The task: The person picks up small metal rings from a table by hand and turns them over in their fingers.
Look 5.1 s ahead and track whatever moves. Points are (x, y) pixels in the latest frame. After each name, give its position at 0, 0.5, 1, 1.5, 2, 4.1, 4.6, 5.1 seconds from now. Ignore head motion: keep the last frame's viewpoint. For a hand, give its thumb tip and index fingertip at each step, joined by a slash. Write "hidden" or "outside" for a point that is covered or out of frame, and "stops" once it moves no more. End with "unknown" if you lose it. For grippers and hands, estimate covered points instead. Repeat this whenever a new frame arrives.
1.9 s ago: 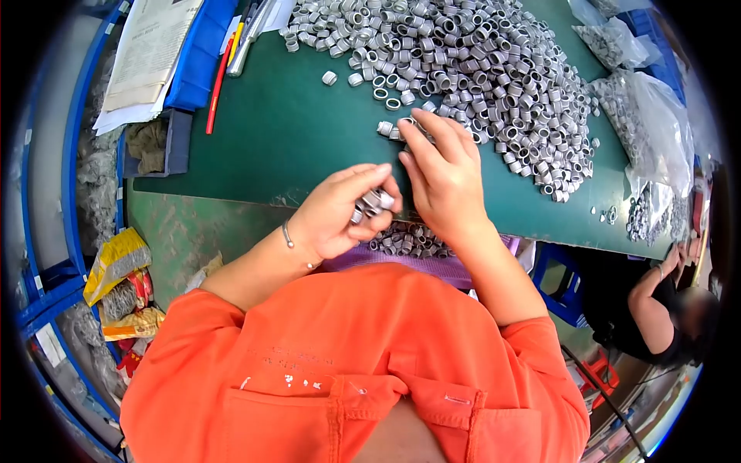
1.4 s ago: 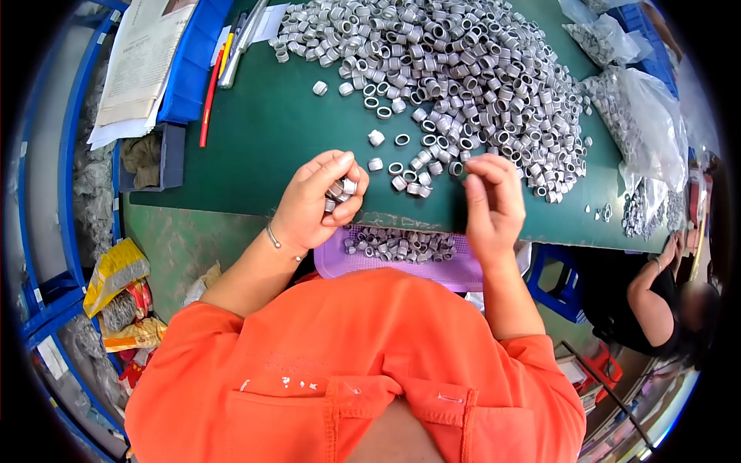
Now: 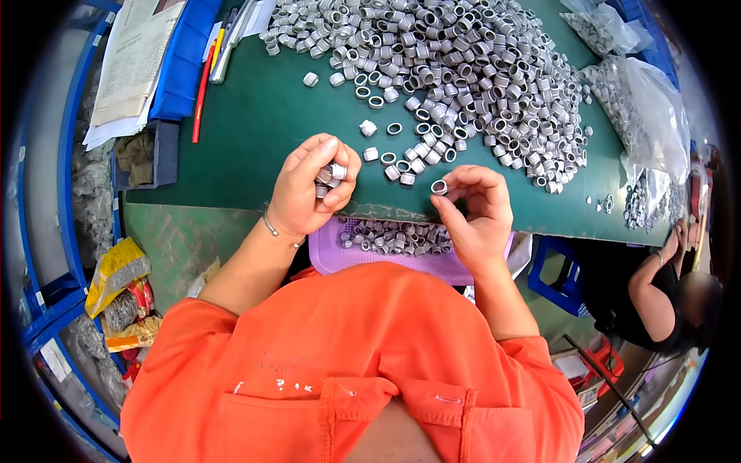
small metal ring: (439, 186) (442, 203) hidden hidden hidden hidden hidden hidden
small metal ring: (433, 157) (433, 157) (433, 157) (429, 158) (444, 182) hidden hidden hidden
small metal ring: (421, 149) (421, 149) (421, 149) (421, 149) (421, 149) (421, 149) (433, 176) (427, 211)
right hand: (435, 198)/(454, 176) (448, 210)/(453, 186) (445, 179)/(451, 161) (437, 181)/(433, 164) (451, 183)/(440, 163) (434, 208)/(426, 202) (430, 185)/(430, 162) (438, 210)/(438, 192)

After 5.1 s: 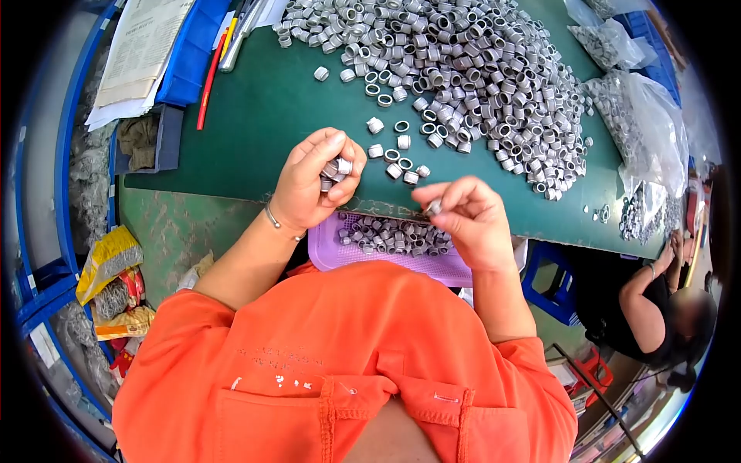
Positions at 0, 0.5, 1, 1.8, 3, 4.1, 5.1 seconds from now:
small metal ring: (411, 177) (411, 177) (411, 177) (432, 191) hidden hidden hidden
right hand: (442, 209)/(443, 191) (429, 191)/(432, 172) (414, 189)/(419, 174) (430, 201)/(437, 179) (418, 210)/(414, 193) (395, 181)/(391, 173) (404, 154)/(405, 136)

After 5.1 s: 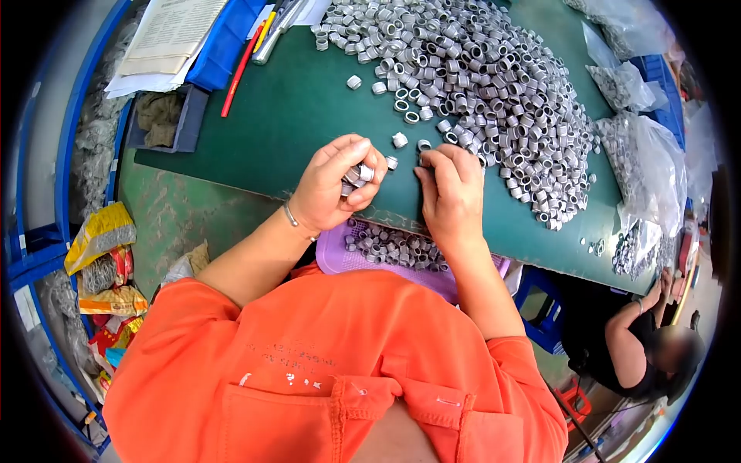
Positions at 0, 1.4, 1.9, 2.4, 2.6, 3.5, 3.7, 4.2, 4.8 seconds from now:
handful of small metal rings: (357, 179) (345, 177) (346, 174) (346, 173) (347, 172) (345, 175) (346, 174) (381, 193) (379, 191)
small metal ring: (424, 146) (424, 160) (427, 196) hidden hidden hidden hidden hidden hidden
small metal ring: (391, 163) (391, 163) (391, 163) (403, 170) (414, 178) hidden hidden hidden hidden
small metal ring: (399, 140) (399, 140) (399, 140) (399, 140) (399, 140) (406, 204) hidden hidden hidden
left hand: (358, 137)/(368, 161) (351, 149)/(363, 153) (351, 145)/(364, 150) (351, 145)/(364, 148) (352, 145)/(365, 149) (349, 144)/(363, 149) (350, 145)/(363, 150) (398, 205)/(400, 201) (389, 164)/(402, 173)
right hand: (424, 171)/(429, 155) (426, 169)/(427, 153) (429, 197)/(431, 188) (396, 179)/(407, 153) (413, 190)/(431, 159) (417, 206)/(409, 196) (454, 181)/(451, 159) (455, 177)/(455, 156) (443, 214)/(456, 201)

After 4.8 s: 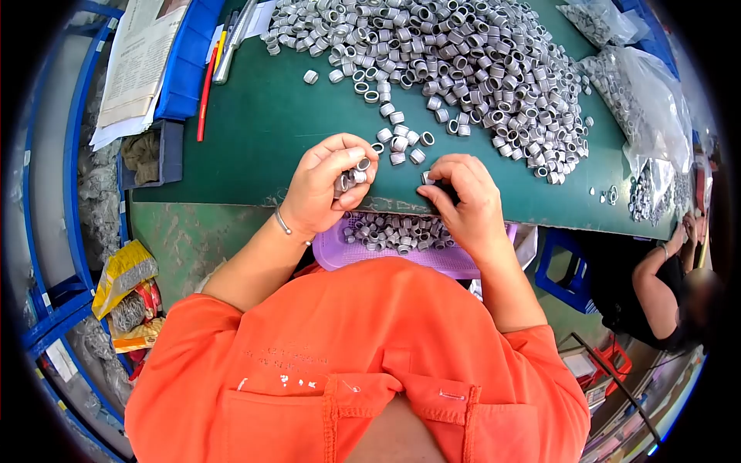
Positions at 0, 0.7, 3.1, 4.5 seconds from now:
small metal ring: (428, 178) (442, 210) hidden hidden
small metal ring: (427, 139) (427, 139) (429, 160) hidden
right hand: (428, 188)/(437, 172) (450, 204)/(442, 201) (426, 169)/(455, 129) (407, 160)/(409, 140)

